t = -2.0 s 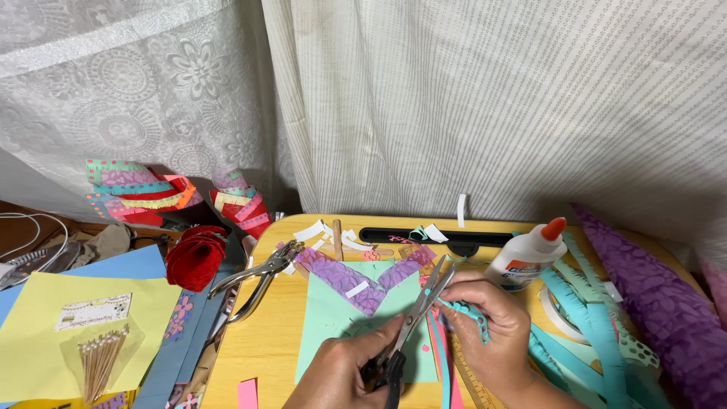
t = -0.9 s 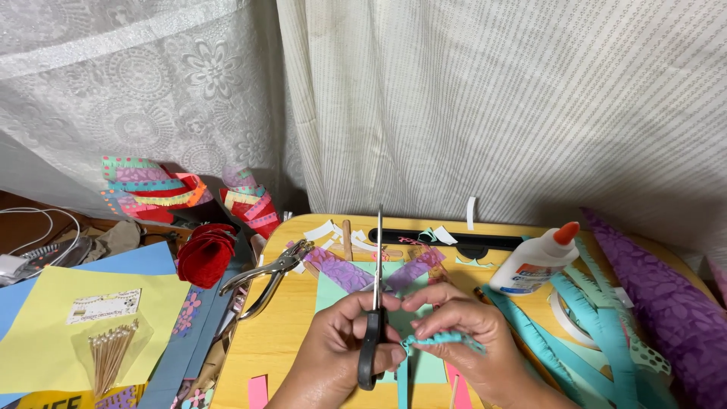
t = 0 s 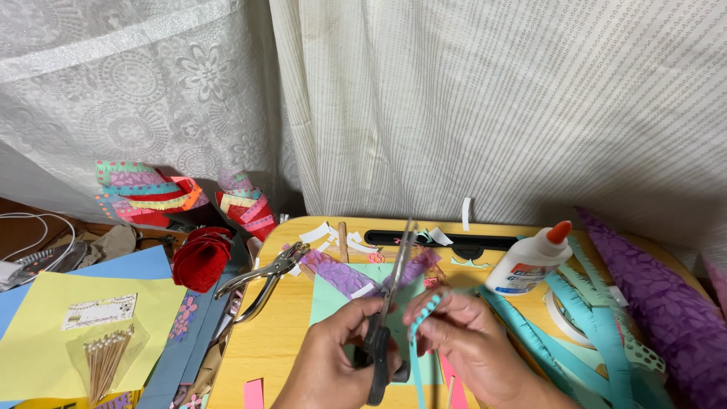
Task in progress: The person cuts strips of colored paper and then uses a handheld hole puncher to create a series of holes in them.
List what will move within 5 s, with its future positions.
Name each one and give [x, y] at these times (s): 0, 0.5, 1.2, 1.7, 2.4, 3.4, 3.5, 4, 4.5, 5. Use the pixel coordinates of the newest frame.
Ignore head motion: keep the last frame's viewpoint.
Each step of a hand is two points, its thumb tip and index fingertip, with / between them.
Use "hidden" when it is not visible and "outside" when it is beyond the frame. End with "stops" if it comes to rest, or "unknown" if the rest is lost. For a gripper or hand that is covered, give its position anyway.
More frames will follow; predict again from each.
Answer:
black-handled scissors: [385, 316] [405, 329] [407, 336] [406, 337] [408, 340] [405, 333] stops
teal hole-punched paper strip: [418, 320] [444, 293] [447, 292] [448, 289] [449, 294] [443, 291] [443, 291] [437, 288] stops
left hand: [399, 357]/[400, 312] [377, 394]/[392, 331] [381, 398]/[400, 344] [402, 404]/[406, 342] [403, 405]/[407, 348] [390, 391]/[406, 336] [388, 388]/[405, 332] [387, 386]/[400, 327] [390, 386]/[406, 330] [387, 384]/[402, 325]
right hand: [420, 322]/[414, 317] [450, 297]/[449, 289] [446, 301]/[450, 292] [450, 298]/[454, 286] [448, 306]/[447, 290] [441, 303]/[444, 276] [440, 302]/[444, 272] [439, 304]/[448, 270] [438, 303]/[447, 264] [436, 306]/[449, 273]

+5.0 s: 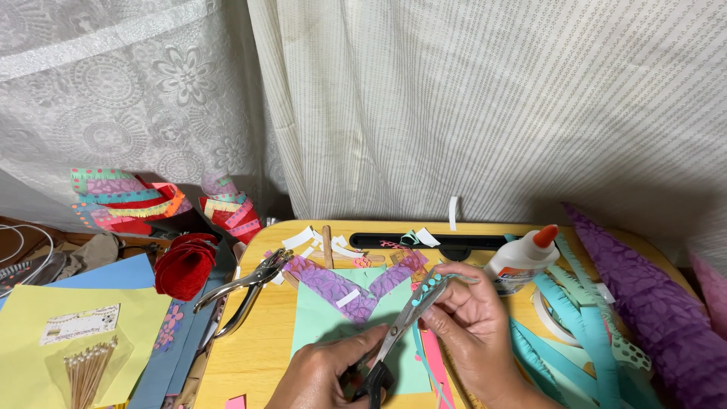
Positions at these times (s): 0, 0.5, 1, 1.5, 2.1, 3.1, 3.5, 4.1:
black-handled scissors: [394, 332] [393, 331] [356, 321] [389, 318] [380, 317] [356, 311] [363, 316] [380, 321]
teal hole-punched paper strip: [423, 292] [427, 295] [378, 280] [418, 294] [421, 298] [399, 322] [395, 326] [424, 295]
left hand: [377, 391]/[391, 329] [376, 390]/[390, 327] [372, 364]/[371, 304] [355, 381]/[377, 310] [373, 366]/[378, 303] [390, 347]/[375, 298] [390, 359]/[383, 310] [344, 387]/[362, 309]
right hand: [423, 309]/[436, 276] [435, 303]/[440, 297] [474, 264]/[468, 245] [472, 268]/[429, 275] [435, 302]/[432, 283] [397, 342]/[409, 301] [401, 340]/[400, 293] [431, 301]/[446, 252]

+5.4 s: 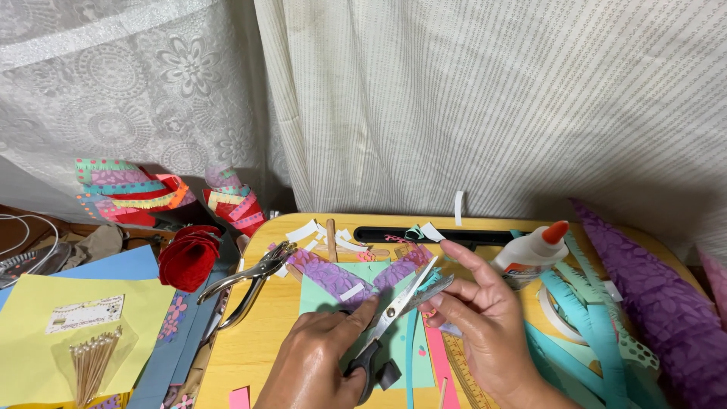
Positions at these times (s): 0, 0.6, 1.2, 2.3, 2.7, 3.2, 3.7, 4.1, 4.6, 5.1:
right hand: [435, 297]/[444, 245] [434, 296]/[440, 249] [431, 300]/[439, 250] [424, 302]/[439, 240] [426, 299]/[439, 236] [422, 303]/[438, 241] [423, 306]/[439, 243] [433, 297]/[441, 241] [434, 301]/[440, 242] [438, 296]/[443, 239]

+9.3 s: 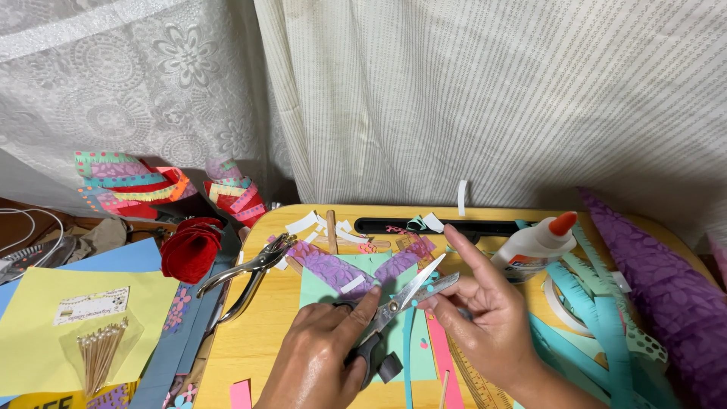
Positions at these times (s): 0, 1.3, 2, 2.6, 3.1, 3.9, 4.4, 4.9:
teal hole-punched paper strip: [428, 284] [434, 260] [448, 255] [440, 255] [431, 256] [425, 252] [428, 257] [427, 258]
right hand: [431, 300]/[452, 228] [433, 289]/[440, 256] [429, 297]/[435, 288] [432, 292]/[425, 292] [430, 294]/[421, 305] [430, 291]/[424, 303] [432, 297]/[422, 296] [425, 299]/[419, 315]

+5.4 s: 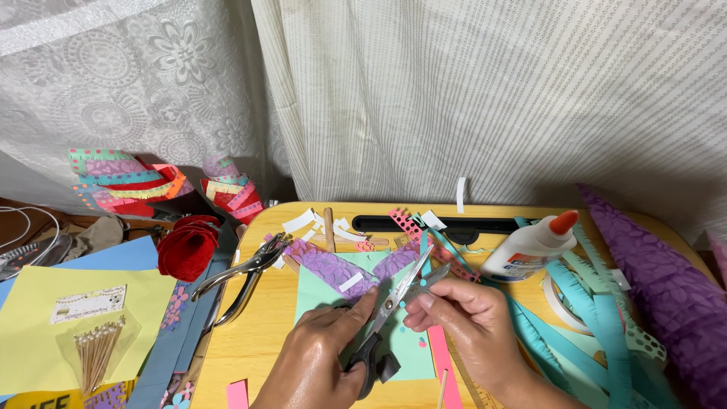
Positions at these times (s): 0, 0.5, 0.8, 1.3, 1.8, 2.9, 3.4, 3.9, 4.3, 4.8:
black-handled scissors: [389, 304] [389, 306] [376, 297] [376, 297] [382, 302] [388, 302] stops
teal hole-punched paper strip: [426, 257] [430, 256] [444, 259] [446, 261] [446, 258] [452, 263] stops
left hand: [353, 370]/[375, 287] [353, 365]/[376, 288] [347, 357]/[367, 280] [344, 359]/[363, 278] [346, 361]/[363, 281] [354, 360]/[368, 285] [348, 356]/[369, 283] [345, 356]/[371, 283] [353, 363]/[372, 283] [351, 359]/[369, 282]
right hand: [422, 297]/[412, 313] [425, 296]/[418, 308] [451, 280]/[422, 271] [438, 284]/[437, 251] [439, 282]/[437, 239] [426, 293]/[445, 233] [429, 293]/[455, 222] [436, 290]/[460, 214] [434, 287]/[467, 213] [431, 287]/[469, 211]

